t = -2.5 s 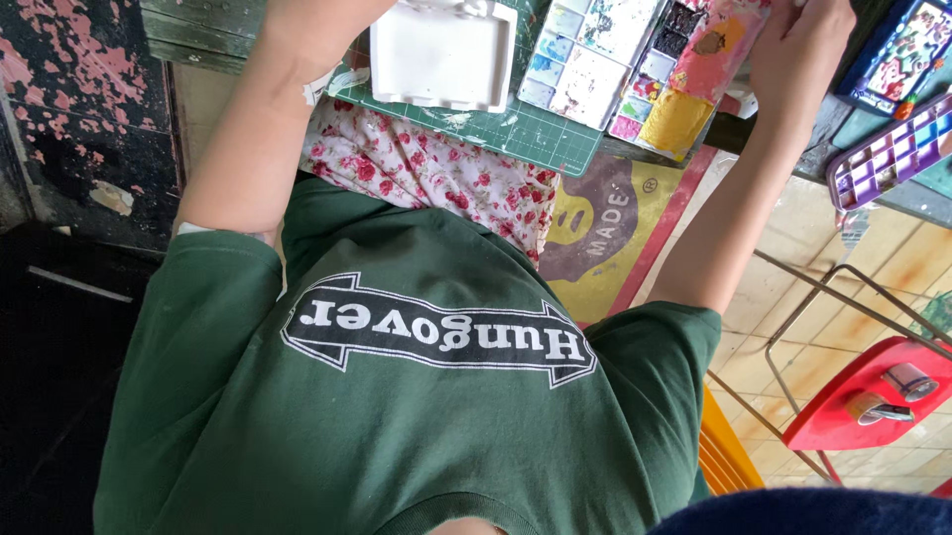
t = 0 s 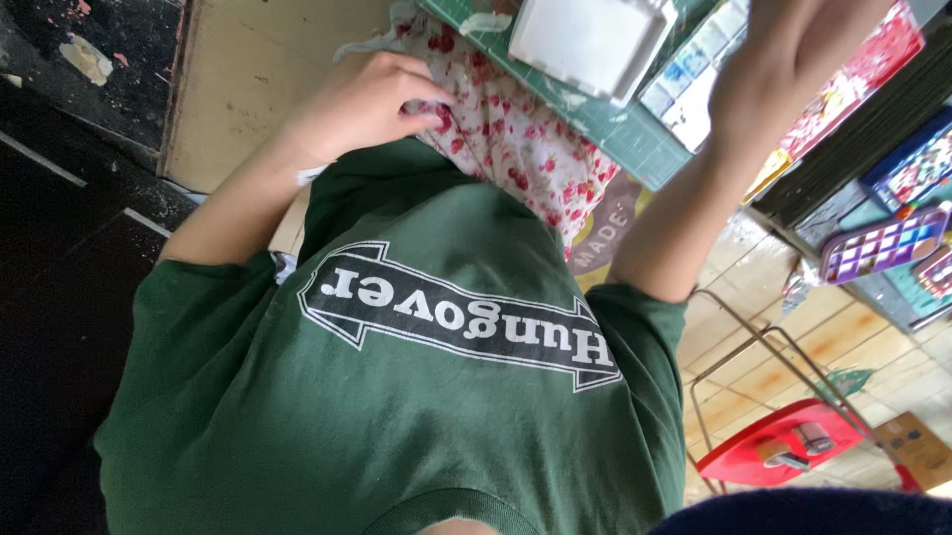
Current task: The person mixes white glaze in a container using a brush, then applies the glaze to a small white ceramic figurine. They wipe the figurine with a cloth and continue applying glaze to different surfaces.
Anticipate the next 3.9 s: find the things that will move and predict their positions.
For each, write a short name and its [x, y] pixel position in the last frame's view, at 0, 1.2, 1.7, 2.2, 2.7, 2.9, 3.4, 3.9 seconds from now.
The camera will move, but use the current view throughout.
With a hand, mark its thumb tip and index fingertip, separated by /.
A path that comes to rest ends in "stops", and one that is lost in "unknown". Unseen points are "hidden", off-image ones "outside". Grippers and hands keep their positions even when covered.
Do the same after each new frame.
blue-handled paintbrush: hidden [769, 105] [753, 110] [750, 113] [730, 68] [745, 92] [702, 36] [677, 58]
white glaze jar: hidden hidden hidden outside [615, 45] [610, 40] [624, 38] [619, 34]

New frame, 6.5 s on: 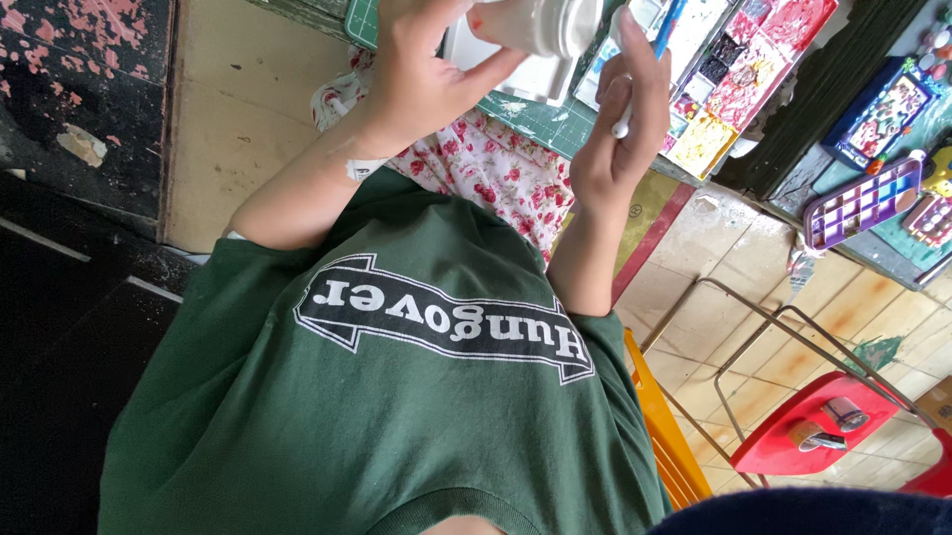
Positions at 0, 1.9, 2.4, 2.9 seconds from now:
blue-handled paintbrush: [660, 39] [586, 64] [637, 41] [620, 42]
right hand: [624, 74]/[628, 20] [569, 85]/[587, 29] [596, 71]/[603, 18] [576, 75]/[569, 22]

